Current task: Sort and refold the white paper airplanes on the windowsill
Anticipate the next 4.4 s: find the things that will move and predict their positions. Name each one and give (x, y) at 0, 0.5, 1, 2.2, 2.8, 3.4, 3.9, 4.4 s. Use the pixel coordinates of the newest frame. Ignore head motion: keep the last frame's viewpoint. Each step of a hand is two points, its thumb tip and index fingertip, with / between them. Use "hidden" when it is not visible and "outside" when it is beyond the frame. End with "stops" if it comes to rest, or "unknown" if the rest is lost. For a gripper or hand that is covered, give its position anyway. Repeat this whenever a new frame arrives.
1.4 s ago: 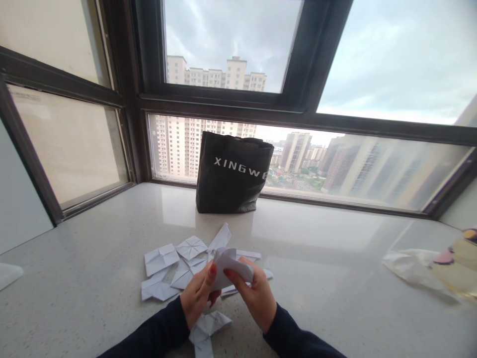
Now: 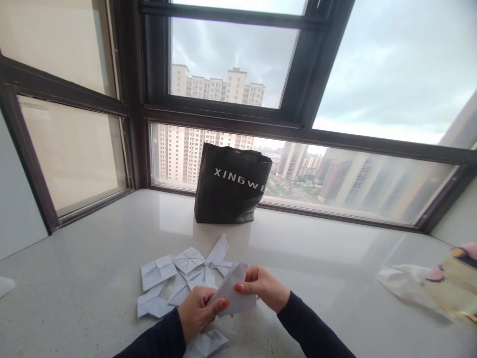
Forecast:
bunch of white paper airplanes: (234, 290) (259, 248) stops
small white paper airplane: (224, 267) (224, 267) (224, 267) (224, 267) (224, 267) (224, 267) (224, 267) (235, 272)
left hand: (228, 301)/(228, 320) (225, 286)/(233, 312) (226, 287)/(232, 316) (226, 287)/(216, 325) (228, 288)/(217, 325) (229, 289)/(218, 324) (230, 292)/(216, 332) (222, 256)/(221, 266)
right hand: (238, 291)/(233, 294) (262, 246)/(265, 253) (265, 247)/(268, 252) (267, 248)/(269, 251) (267, 249)/(272, 250) (268, 247)/(275, 243) (271, 241)/(280, 237) (233, 278)/(240, 272)

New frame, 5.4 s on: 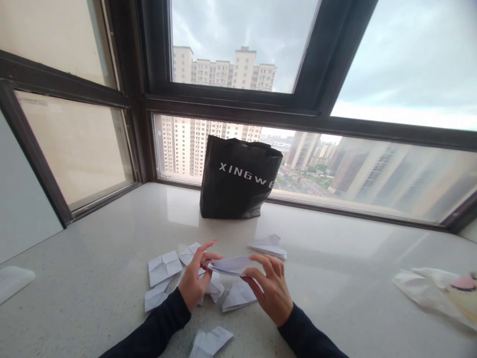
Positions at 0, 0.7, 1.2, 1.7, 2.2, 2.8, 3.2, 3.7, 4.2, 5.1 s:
narrow white paper airplane: (227, 266) (233, 267) (235, 265) (234, 264) (239, 266) (241, 282) (242, 278) (241, 279) (241, 279) (249, 279)
small white paper airplane: (236, 266) (235, 269) (236, 267) (235, 265) (240, 266) (242, 283) (243, 280) (242, 280) (241, 280) (250, 280)
long white paper airplane: (238, 295) (238, 295) (238, 295) (242, 293) (239, 291) (242, 286) (240, 284) (242, 281) (240, 280) (249, 280)
left hand: (213, 267)/(214, 245) (225, 266)/(234, 263) (230, 275)/(238, 260) (220, 265)/(231, 260) (224, 268)/(234, 264) (236, 292)/(243, 282) (234, 284)/(240, 279) (231, 275)/(236, 269) (233, 280)/(239, 275) (234, 282)/(239, 271)
right hand: (246, 274)/(245, 278) (247, 267)/(236, 257) (248, 269)/(237, 263) (255, 307)/(245, 289) (254, 293)/(250, 300) (249, 286)/(249, 282) (246, 289)/(242, 277) (248, 278)/(248, 281) (245, 283)/(248, 284) (263, 278)/(260, 281)

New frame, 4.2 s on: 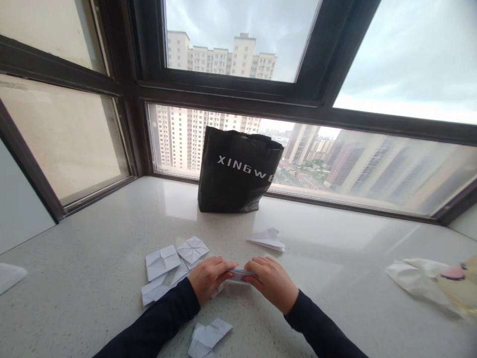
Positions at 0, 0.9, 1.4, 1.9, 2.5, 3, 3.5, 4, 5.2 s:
narrow white paper airplane: (240, 273) (249, 273) (269, 263) (268, 261) (274, 266) stops
small white paper airplane: (240, 273) (249, 273) (268, 262) (267, 261) hidden hidden hidden hidden hidden
long white paper airplane: (240, 275) (249, 275) (269, 264) (268, 263) (274, 267) stops
V-shaped white origami piece: (216, 287) (216, 287) (216, 287) (216, 287) (216, 287) (216, 287) (225, 287) (228, 282) (250, 265)
left hand: (232, 273)/(238, 268) (232, 275)/(238, 264) (229, 270)/(235, 271) (227, 265)/(233, 270) (218, 254)/(225, 259) (205, 229)/(213, 235) (212, 253)/(217, 254) (225, 275)/(221, 257) outside/(206, 323)
right hand: (244, 276)/(247, 277) (261, 271)/(259, 274) (283, 263)/(280, 262) (284, 264)/(282, 258) (286, 258)/(287, 252) (221, 310)/(212, 279) (243, 289)/(230, 282) (250, 285)/(238, 269) (246, 274)/(245, 274)

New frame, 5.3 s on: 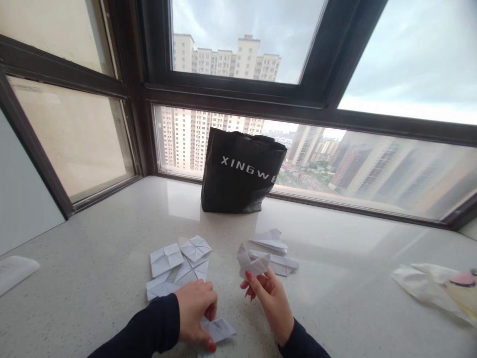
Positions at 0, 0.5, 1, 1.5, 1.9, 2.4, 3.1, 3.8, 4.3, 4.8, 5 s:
V-shaped white origami piece: (253, 262) (248, 272) (239, 280) (234, 281) (241, 279) (241, 278) (242, 282) (245, 281) (243, 285) (248, 287) (254, 280)
V-shaped white origami piece: (217, 331) (218, 268) (236, 276) (234, 278) (240, 279) (240, 278) (241, 282) (244, 280) (241, 284) (244, 284) (251, 276)
V-shaped white origami piece: (159, 287) (159, 287) (159, 287) (159, 287) (159, 287) (159, 287) (159, 287) (158, 295) (157, 298) (202, 299) (230, 300)
left hand: (217, 354)/(209, 319) (226, 271)/(219, 260) (236, 298)/(241, 270) (234, 288)/(240, 270) (237, 290)/(238, 286) (236, 286)/(234, 290) (240, 294)/(236, 293) (189, 283)/(193, 272) (154, 298)/(153, 279) unknown
right hand: (249, 273)/(247, 274) (247, 282)/(243, 285) (232, 293)/(231, 291) (240, 285)/(244, 273) (246, 282)/(249, 290) (246, 282)/(250, 290) (243, 281)/(245, 283) (241, 284)/(246, 294) (238, 288)/(242, 298) (240, 288)/(244, 298) (249, 280)/(251, 289)

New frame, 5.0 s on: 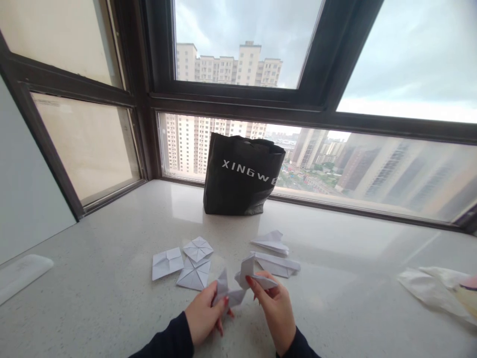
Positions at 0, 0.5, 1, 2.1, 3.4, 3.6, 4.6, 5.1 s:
V-shaped white origami piece: (250, 275) (239, 286) (239, 283) (233, 293) (239, 274) (240, 277) (234, 300) (234, 285)
V-shaped white origami piece: (250, 275) (239, 286) (239, 283) (233, 293) (239, 274) (240, 277) (234, 300) (234, 285)
V-shaped white origami piece: (227, 293) (235, 279) (239, 279) (231, 292) (240, 273) (241, 275) (234, 298) (234, 284)
left hand: (235, 295)/(231, 295) (240, 308)/(243, 289) (238, 294)/(243, 287) (230, 284)/(231, 278) (236, 287)/(235, 287) (236, 287)/(236, 289) (233, 285)/(235, 275) (226, 289)/(226, 264)
right hand: (249, 279)/(251, 288) (237, 290)/(238, 298) (240, 289)/(245, 276) (233, 295)/(237, 306) (244, 279)/(246, 275) (247, 276)/(247, 267) (234, 302)/(232, 306) (240, 290)/(238, 296)

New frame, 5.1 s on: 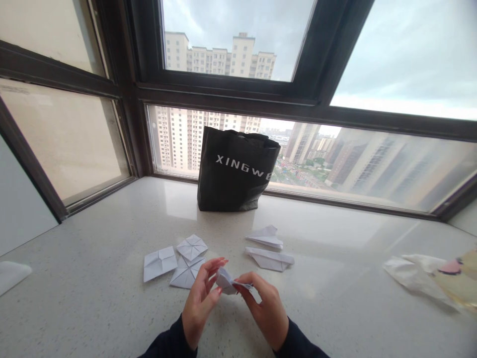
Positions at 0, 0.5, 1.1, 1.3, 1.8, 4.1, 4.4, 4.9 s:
V-shaped white origami piece: (230, 282) (229, 284) (234, 279) (233, 276) (271, 295) hidden (281, 329) (281, 329)
V-shaped white origami piece: (230, 282) (229, 284) (234, 279) (233, 276) (271, 295) hidden (281, 329) (281, 329)
V-shaped white origami piece: (230, 282) (229, 284) (234, 279) (233, 276) (271, 295) hidden (281, 329) (281, 329)
square white origami with diagonal folds: (186, 272) (186, 272) (186, 272) (186, 272) (186, 272) (186, 272) (196, 275) (214, 279)
square white origami with star folds: (192, 247) (192, 247) (192, 247) (192, 247) (192, 247) (192, 247) (192, 247) (215, 251)
left hand: (221, 288)/(221, 262) (215, 299)/(220, 264) (235, 287)/(233, 284) (234, 286)/(229, 289) (239, 293)/(237, 286) (231, 310)/(242, 294) (201, 273)/(213, 254) (210, 265)/(226, 252)
right hand: (235, 287)/(233, 293) (235, 287)/(233, 293) (238, 280)/(240, 284) (238, 281)/(239, 283) (275, 298)/(276, 303) unknown

